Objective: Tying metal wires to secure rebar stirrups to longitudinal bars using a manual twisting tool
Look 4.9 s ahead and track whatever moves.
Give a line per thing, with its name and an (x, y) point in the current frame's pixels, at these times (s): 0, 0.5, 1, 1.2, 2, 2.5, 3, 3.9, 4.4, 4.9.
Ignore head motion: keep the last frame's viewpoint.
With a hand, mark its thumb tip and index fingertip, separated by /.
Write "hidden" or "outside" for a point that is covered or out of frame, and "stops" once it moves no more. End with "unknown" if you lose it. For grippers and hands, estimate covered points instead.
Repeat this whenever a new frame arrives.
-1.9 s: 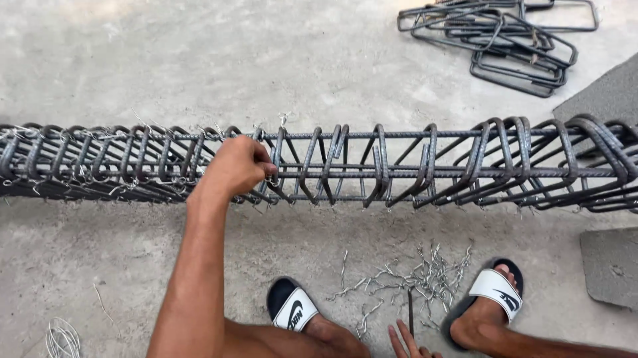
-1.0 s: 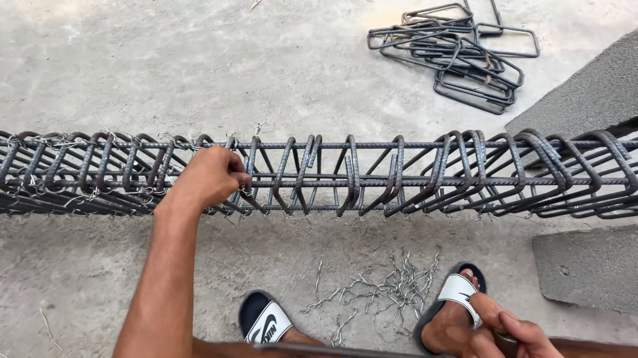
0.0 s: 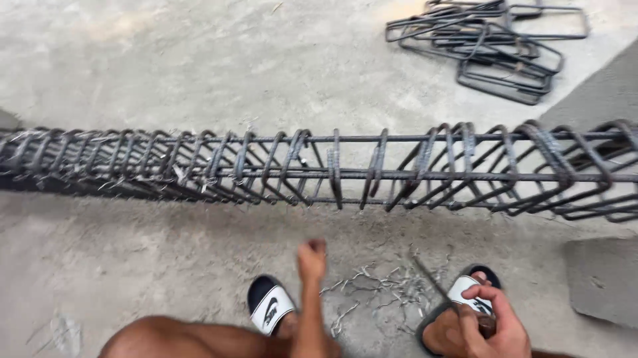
hooked steel wire twisting tool: (446, 294) (427, 296) (413, 305) (418, 289) (409, 271) (375, 259) (286, 226) (280, 237) (312, 290) (312, 290)
short silver tie wire: hidden (351, 293) (358, 290) (352, 280) (283, 176) (288, 158) (285, 156) (277, 151) (270, 147) (374, 207)
left hand: (320, 244)/(324, 245) (350, 295)/(344, 294) (354, 293)/(353, 291) (353, 291)/(352, 286) (290, 188)/(296, 156) (284, 159)/(273, 163) (283, 158)/(271, 160) (280, 167)/(270, 161) (264, 154)/(269, 178) (360, 214)/(340, 239)
right hand: (462, 316)/(466, 302) (445, 303)/(443, 294) (437, 299)/(437, 291) (431, 297)/(430, 288) (402, 303)/(399, 280) unknown

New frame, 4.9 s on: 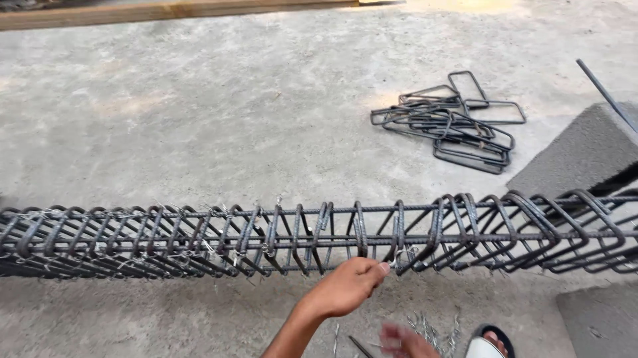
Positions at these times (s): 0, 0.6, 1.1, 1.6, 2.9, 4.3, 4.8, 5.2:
short silver tie wire: (396, 258) (430, 271) (425, 276) (396, 268) (372, 262) (364, 275) (372, 272) hidden
left hand: (383, 265)/(368, 292) (419, 286)/(416, 309) (412, 303)/(408, 321) (389, 278)/(394, 296) (367, 236)/(377, 263) (343, 218)/(349, 236) (373, 235)/(371, 254) (362, 215)/(360, 243)
right hand: (402, 329)/(387, 324) (463, 252)/(439, 262) (446, 252)/(434, 269) (402, 257)/(379, 258) (381, 295)/(368, 292) (363, 285)/(366, 309) (368, 285)/(353, 285) (340, 289)/(343, 310)

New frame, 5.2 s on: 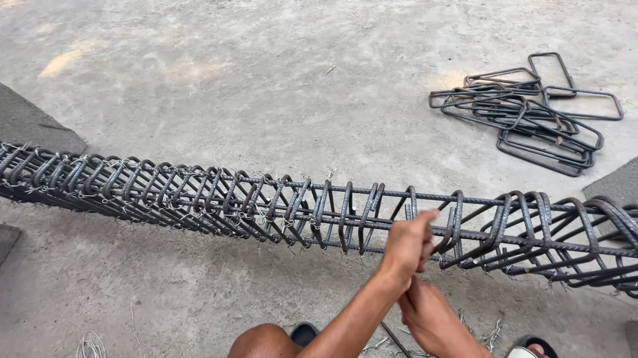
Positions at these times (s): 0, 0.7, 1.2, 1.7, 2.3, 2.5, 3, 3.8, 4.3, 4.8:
short silver tie wire: hidden hidden (401, 272) (386, 249) (351, 241) (348, 236) (346, 235) stops
left hand: (432, 215)/(425, 242) (351, 210)/(369, 229) (405, 216)/(413, 240) (371, 189)/(390, 210) (326, 207)/(324, 211) (326, 210)/(325, 211) (325, 210)/(325, 206) (340, 206)/(327, 213) (335, 204)/(324, 211) (330, 207)/(324, 210)
right hand: (393, 285)/(393, 305) (374, 296)/(375, 290) (397, 280)/(393, 290) (400, 280)/(386, 280) (367, 247)/(353, 261) (364, 241)/(355, 256) (359, 241)/(342, 250) (356, 244)/(345, 255) (351, 241)/(342, 255) (349, 239)/(342, 257)

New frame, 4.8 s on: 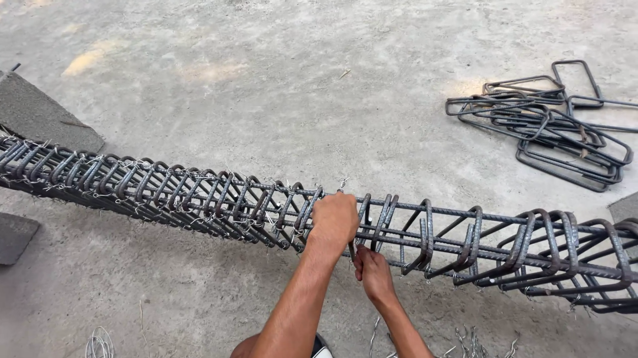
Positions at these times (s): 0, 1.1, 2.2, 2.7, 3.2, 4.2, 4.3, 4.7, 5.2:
hooked steel wire twisting tool: (401, 349) (401, 349) (401, 349) (401, 349) (418, 351) (430, 337) (441, 326) (406, 246) (383, 233)
left hand: (345, 215)/(339, 217) (364, 262)/(349, 260) (368, 243)/(345, 246) (358, 244)/(343, 242) (355, 242)/(349, 244) (369, 238)/(358, 251) stops

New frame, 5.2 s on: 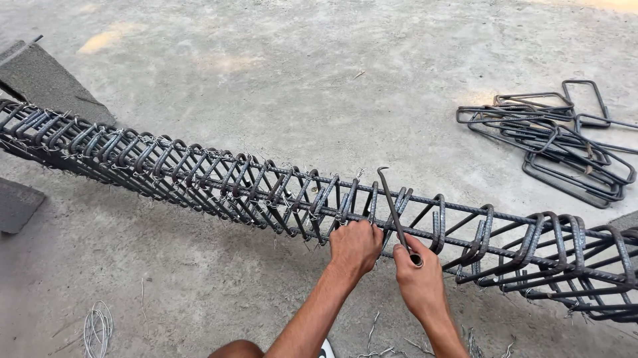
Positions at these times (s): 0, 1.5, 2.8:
hooked steel wire twisting tool: (397, 222) (452, 286) (479, 263)
right hand: (399, 249)/(403, 236) (516, 297)/(477, 295) (487, 341)/(481, 269)

